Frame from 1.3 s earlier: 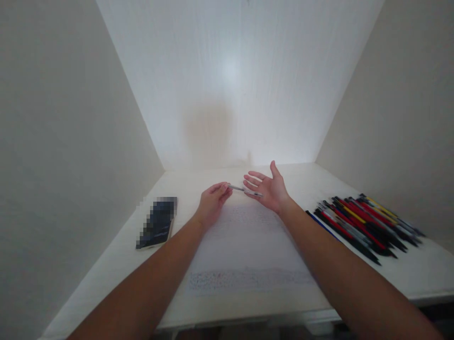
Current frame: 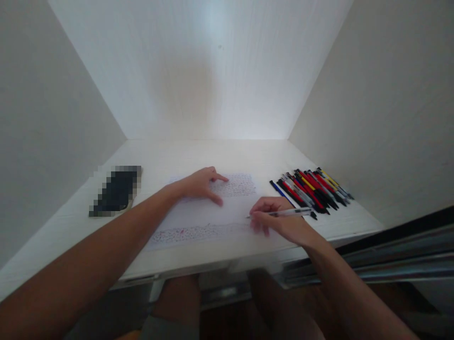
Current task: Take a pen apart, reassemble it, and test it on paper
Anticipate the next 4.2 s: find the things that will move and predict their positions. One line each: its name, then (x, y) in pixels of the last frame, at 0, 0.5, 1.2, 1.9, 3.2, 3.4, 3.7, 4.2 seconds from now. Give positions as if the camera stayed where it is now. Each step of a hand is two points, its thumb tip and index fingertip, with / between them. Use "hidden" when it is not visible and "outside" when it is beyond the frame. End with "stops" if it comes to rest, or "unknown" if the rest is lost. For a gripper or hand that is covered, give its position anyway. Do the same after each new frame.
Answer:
clear gray pen: (281, 213) (262, 218) (263, 218) (275, 190) stops
right hand: (251, 214)/(252, 218) (235, 226)/(240, 234) (236, 222)/(242, 231) (255, 192)/(256, 199) stops

